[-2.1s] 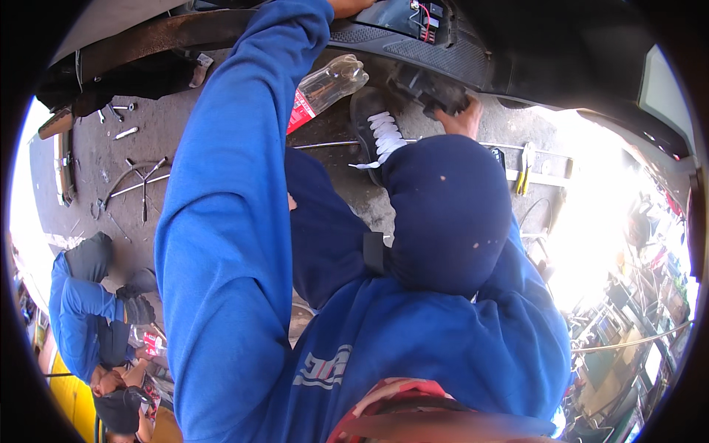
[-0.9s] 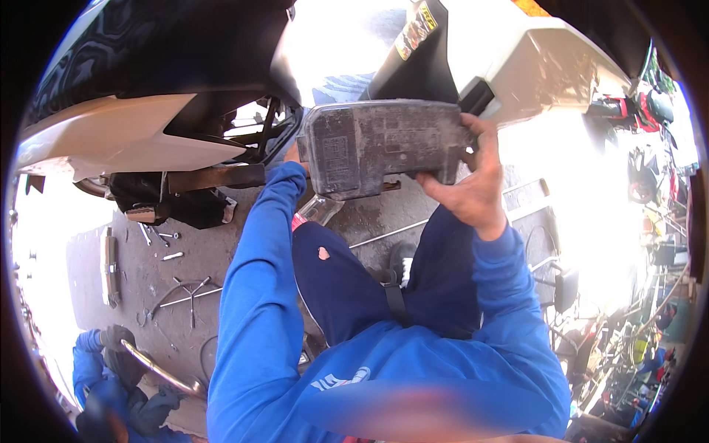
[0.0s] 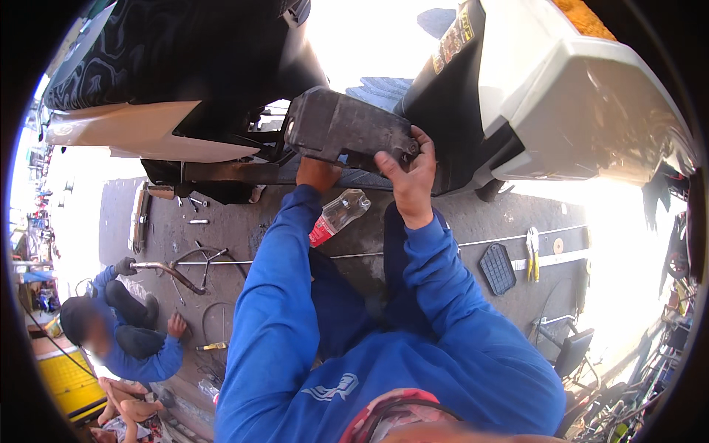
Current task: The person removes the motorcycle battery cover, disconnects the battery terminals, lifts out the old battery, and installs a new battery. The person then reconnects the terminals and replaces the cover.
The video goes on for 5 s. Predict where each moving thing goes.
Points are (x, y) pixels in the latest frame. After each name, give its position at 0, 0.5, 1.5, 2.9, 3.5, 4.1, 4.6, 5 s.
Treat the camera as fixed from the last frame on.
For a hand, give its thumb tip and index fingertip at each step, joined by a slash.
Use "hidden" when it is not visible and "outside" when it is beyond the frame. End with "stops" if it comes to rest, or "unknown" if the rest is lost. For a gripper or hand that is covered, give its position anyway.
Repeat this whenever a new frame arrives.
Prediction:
black plastic battery cover: (349, 131) (352, 147) (359, 158) (356, 153) (357, 155) (364, 150) (370, 155) (366, 149)
left hand: (334, 158)/(332, 142) (354, 202)/(303, 164) (339, 164)/(336, 134) (361, 133)/(359, 127) (364, 128)/(360, 117) (350, 153)/(351, 129) (370, 188)/(349, 140) (371, 203)/(350, 141)
right hand: (389, 152)/(405, 128) (347, 213)/(347, 195) (388, 181)/(367, 136) (379, 175)/(360, 130) (353, 177)/(361, 135) (360, 166)/(383, 128) (407, 174)/(406, 159) (403, 115)/(395, 143)

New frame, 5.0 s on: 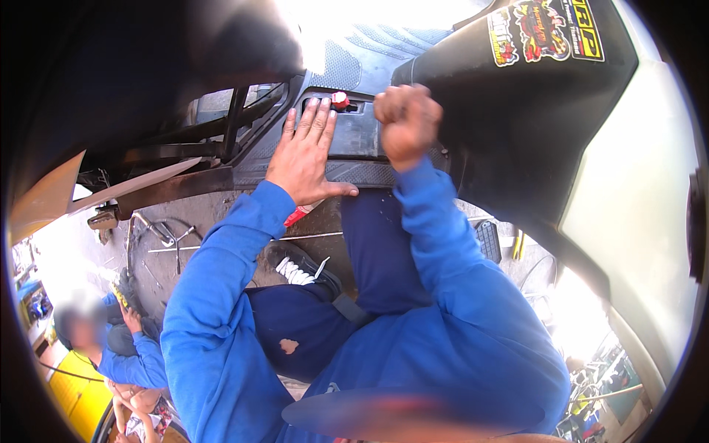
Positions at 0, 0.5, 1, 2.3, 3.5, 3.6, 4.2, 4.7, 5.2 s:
black plastic battery cover: (352, 128) (351, 129) (339, 125) (345, 125) (335, 124) (334, 124) (336, 124) (330, 126) (359, 125)
small red wire connector: (340, 101) (340, 101) (340, 99) (350, 107) (334, 102) (335, 101) (333, 100) (327, 107) (335, 101)
left hand: (356, 192)/(328, 110) (358, 186)/(330, 111) (356, 190)/(334, 146) (361, 187)/(339, 141) (359, 190)/(342, 153) (359, 190)/(341, 156) (362, 190)/(343, 156) (361, 190)/(338, 163) (353, 170)/(336, 143)
right hand: (413, 95)/(395, 128) (392, 73)/(388, 108) (338, 103)/(340, 91) (354, 110)/(356, 98) (346, 110)/(346, 92) (342, 108)/(343, 92) (345, 104)/(345, 91) (339, 120)/(335, 107) (420, 185)/(413, 176)

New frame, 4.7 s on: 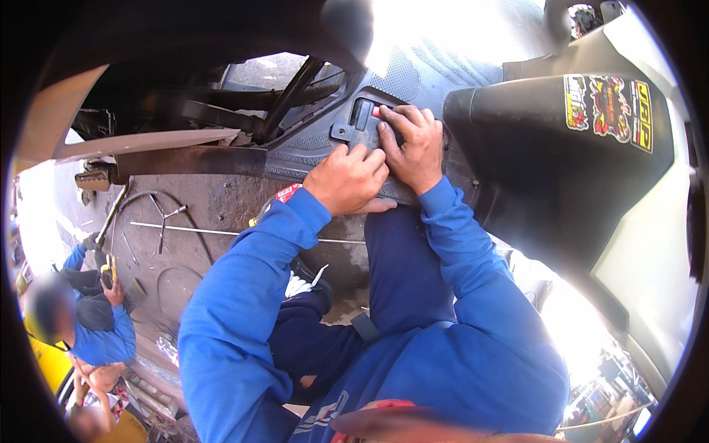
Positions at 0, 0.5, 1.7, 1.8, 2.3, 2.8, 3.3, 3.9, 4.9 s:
black plastic battery cover: (367, 131) (399, 137) (399, 137) (399, 137) (399, 137) hidden hidden hidden hidden
textured black floorboard lid: hidden (486, 258) (472, 268) (477, 266) (410, 196) (410, 146) (393, 142) (384, 142) (425, 151)
left hand: (387, 203)/(370, 171) (386, 182)/(376, 150) (376, 140)/(394, 115) (388, 157)/(410, 129) (359, 135)/(358, 97) (368, 92)/(355, 70) (358, 106)/(331, 69) (343, 100)/(340, 74) (341, 73)/(345, 71)
right hand: (382, 127)/(381, 113) (443, 209)/(440, 200) (476, 277)/(481, 271) (485, 286)/(491, 275) (433, 94)/(434, 70) (442, 117)/(440, 96) (378, 141)/(389, 95) (360, 151)/(368, 89) (320, 144)/(363, 71)

